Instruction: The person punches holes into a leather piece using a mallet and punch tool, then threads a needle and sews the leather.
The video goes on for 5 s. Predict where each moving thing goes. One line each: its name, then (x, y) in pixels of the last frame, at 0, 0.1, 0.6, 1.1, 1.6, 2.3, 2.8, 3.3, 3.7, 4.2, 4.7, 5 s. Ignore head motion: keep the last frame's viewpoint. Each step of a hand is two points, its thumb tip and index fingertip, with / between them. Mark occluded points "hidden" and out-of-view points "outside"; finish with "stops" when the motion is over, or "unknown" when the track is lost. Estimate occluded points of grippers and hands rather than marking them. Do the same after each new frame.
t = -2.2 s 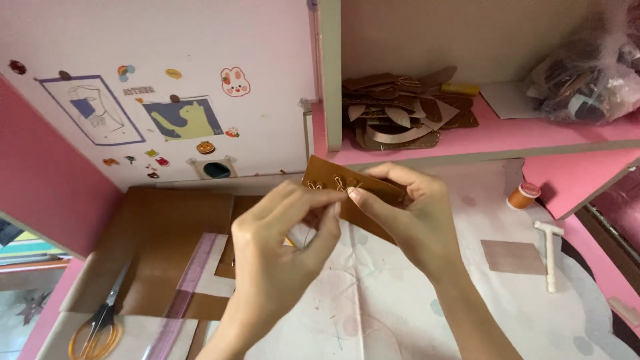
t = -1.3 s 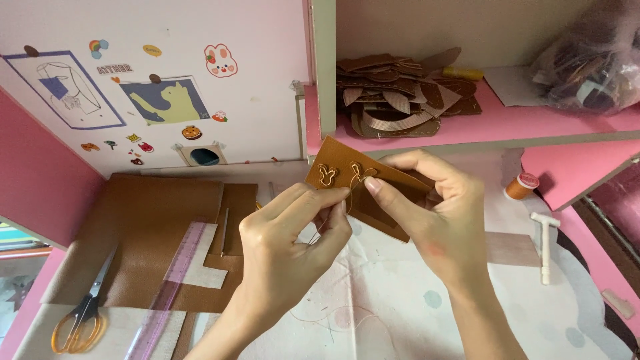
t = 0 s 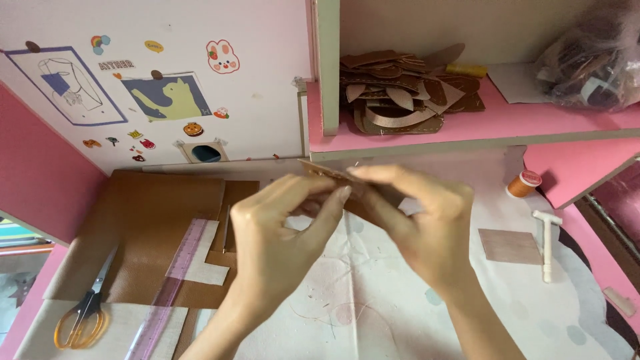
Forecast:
brown leather piece with stitched bunnies: (355, 188) (350, 186) (332, 199) (331, 206) (354, 198) (351, 201) (356, 202) (350, 199) (351, 197) (349, 201) (358, 200) (390, 173)
sewing needle with orange thread: (348, 178) (345, 198) (336, 209) (296, 183) (244, 193) (299, 154) (360, 205) (319, 166) (293, 156) (288, 159) (255, 134) (337, 217)
left hand: (334, 189)/(336, 192) (302, 172)/(307, 188) (331, 192)/(333, 195) (273, 150)/(274, 149) (209, 125)/(224, 132) (276, 151)/(283, 153) (241, 143)/(248, 128) (306, 168)/(312, 175) (264, 145)/(262, 151) (254, 146)/(254, 149) (246, 146)/(271, 129) (321, 179)/(322, 182)
right hand: (355, 188)/(351, 174) (358, 183)/(353, 173) (343, 192)/(339, 183) (341, 196)/(341, 197) (364, 186)/(353, 178) (362, 186)/(351, 185) (368, 185)/(360, 183) (358, 183)/(349, 180) (362, 182)/(350, 181) (356, 194)/(347, 186) (363, 180)/(351, 174) (381, 176)/(362, 167)

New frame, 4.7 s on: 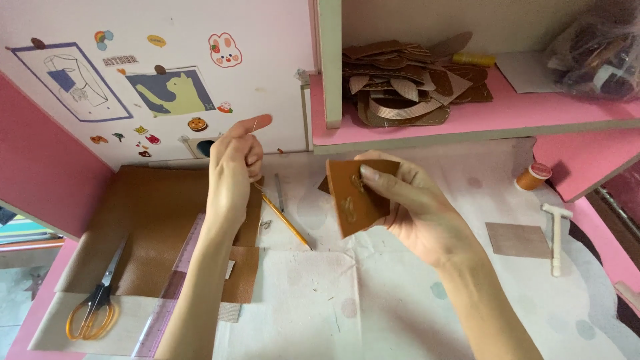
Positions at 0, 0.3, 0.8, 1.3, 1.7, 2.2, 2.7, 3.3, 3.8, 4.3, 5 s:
brown leather piece with stitched bunnies: (360, 193) (393, 165) (397, 165) (394, 167) (373, 177) (378, 181) (365, 170) (342, 189) (355, 174) (357, 175) (368, 174)
sewing needle with orange thread: (256, 128) (338, 210) (364, 179) (364, 179) (358, 182) (361, 183) (355, 224) (337, 283) (344, 179) (343, 193) (346, 190)
left hand: (247, 140)/(272, 122) (321, 171)/(323, 175) (348, 190)/(351, 191) (348, 188)/(353, 190) (344, 187)/(352, 188) (348, 183)/(357, 183) (338, 180)/(345, 177) (320, 170)/(335, 151) (339, 166)/(339, 169) (268, 176)/(280, 187) (321, 175)/(321, 184)
right hand: (365, 173)/(353, 167) (384, 168)/(364, 160) (373, 170)/(362, 165) (374, 168)/(362, 166) (369, 163)/(369, 182) (378, 160)/(358, 162) (368, 166)/(348, 153) (347, 187)/(342, 164) (342, 179)/(340, 167) (355, 168)/(357, 162) (364, 165)/(373, 156)

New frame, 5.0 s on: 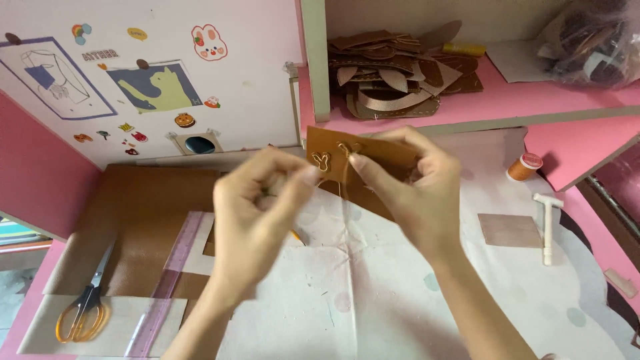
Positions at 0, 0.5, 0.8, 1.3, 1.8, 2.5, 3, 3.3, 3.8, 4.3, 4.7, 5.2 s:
brown leather piece with stitched bunnies: (358, 168) (359, 155) (360, 149) (349, 161) (353, 152) (343, 177) (340, 182) (341, 173) (343, 160) (359, 149) (362, 148) (344, 159)
sewing needle with orange thread: (335, 185) (377, 233) (364, 240) (302, 172) (345, 269) (285, 190) (285, 191) (278, 178) (317, 182) (375, 225) (297, 218) (327, 164)
left hand: (309, 170)/(309, 180) (377, 301)/(384, 319) outside (332, 174)/(336, 181) (375, 270)/(368, 270) (322, 166)/(320, 170) (299, 156)/(304, 157) (302, 156)/(303, 150) (335, 178)/(336, 190) (379, 300)/(375, 312) (314, 243)/(320, 196) (312, 169)/(318, 170)
right hand: (354, 159)/(363, 150) (356, 157)/(360, 147) (358, 150)/(367, 135) (347, 160)/(351, 155) (357, 151)/(360, 142) (346, 163)/(329, 166) (343, 165)/(329, 163) (347, 161)/(340, 156) (343, 162)/(345, 151) (365, 145)/(368, 135) (368, 144)/(365, 136) (348, 160)/(349, 151)

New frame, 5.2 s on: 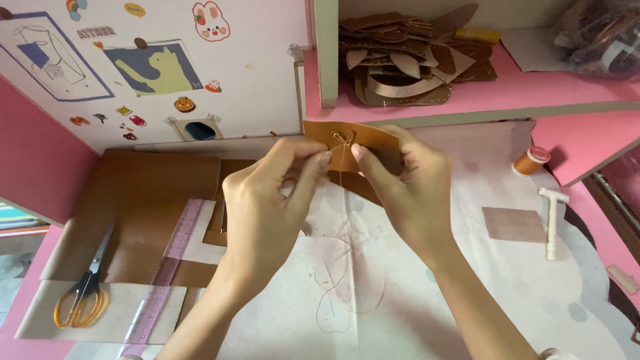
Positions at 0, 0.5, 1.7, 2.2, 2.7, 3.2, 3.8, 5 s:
brown leather piece with stitched bunnies: (352, 146) (352, 147) (351, 150) (337, 158) (332, 164) (326, 181) (358, 163) (353, 155)
sewing needle with orange thread: (335, 150) (340, 150) (337, 149) (329, 178) (328, 180) (312, 154) (249, 173) (390, 191)
left hand: (320, 155)/(325, 156) (324, 157)/(328, 160) (322, 155)/(328, 159) (282, 130)/(280, 145) (310, 160)/(313, 164) (302, 133)/(307, 142) (232, 118)/(245, 110) (276, 137)/(288, 120)
right hand: (356, 147)/(357, 138) (354, 150)/(354, 144) (352, 154)/(348, 147) (347, 158)/(345, 148) (339, 162)/(336, 152) (337, 168)/(328, 164) (369, 151)/(358, 145) (362, 152)/(358, 146)

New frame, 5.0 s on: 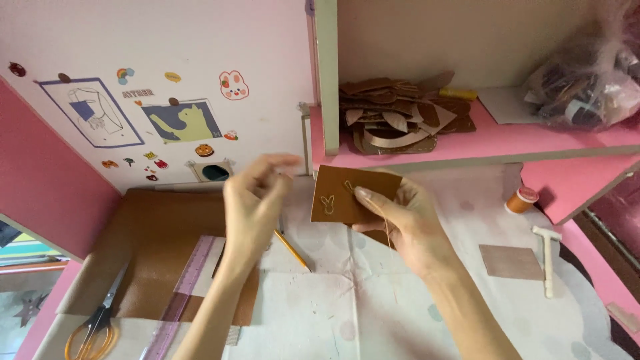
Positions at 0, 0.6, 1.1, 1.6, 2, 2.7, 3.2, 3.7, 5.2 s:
brown leather piece with stitched bunnies: (352, 196) (347, 207) (367, 216) (371, 206) (362, 203) (387, 196) (383, 198) (365, 209) (345, 218)
sewing needle with orange thread: (386, 228) (344, 225) (296, 181) (264, 206) (315, 206) (361, 208) (361, 207) (337, 268) (319, 278)
left hand: (285, 181)/(296, 166) (318, 193)/(323, 193) (266, 175)/(269, 175) (258, 177)/(263, 175) (311, 187)/(321, 186) (350, 218)/(354, 219) (348, 217)/(351, 215) (328, 211)/(339, 217) (321, 213)/(338, 206)
right hand: (360, 193)/(357, 188) (350, 199)/(343, 201) (378, 199)/(365, 209) (385, 194)/(377, 199) (374, 196)/(367, 192) (381, 206)/(360, 200) (375, 208)/(359, 200) (373, 199)/(360, 190) (355, 209)/(354, 202)

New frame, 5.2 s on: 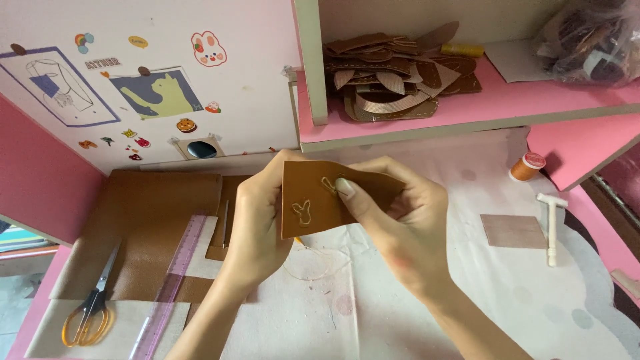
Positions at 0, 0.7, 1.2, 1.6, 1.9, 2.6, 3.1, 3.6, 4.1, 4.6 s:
brown leather piece with stitched bunnies: (332, 196) (339, 179) (332, 169) (428, 109) (331, 167) (405, 120) (328, 164) (366, 142) (381, 128) (346, 165)
sewing needle with orange thread: (305, 262) (329, 176) (322, 190) (357, 177) (332, 186) (374, 240) (329, 178) (355, 198) (360, 239) (351, 177)
left hand: (306, 190)/(324, 182) (316, 167)/(326, 177) (286, 188)/(287, 194) (234, 172)/(241, 180) (322, 184)/(327, 186) (338, 330)/(331, 342) (327, 178)/(337, 185) (329, 234)/(342, 244) outside (275, 185)/(309, 160)
right hand: (343, 186)/(342, 177) (334, 179)/(330, 167) (342, 169)/(339, 164) (435, 114)/(439, 108) (348, 172)/(351, 163) (416, 122)/(421, 115) (347, 170)/(349, 161) (377, 143)/(380, 138) (393, 125)/(397, 120) (354, 154)/(348, 144)

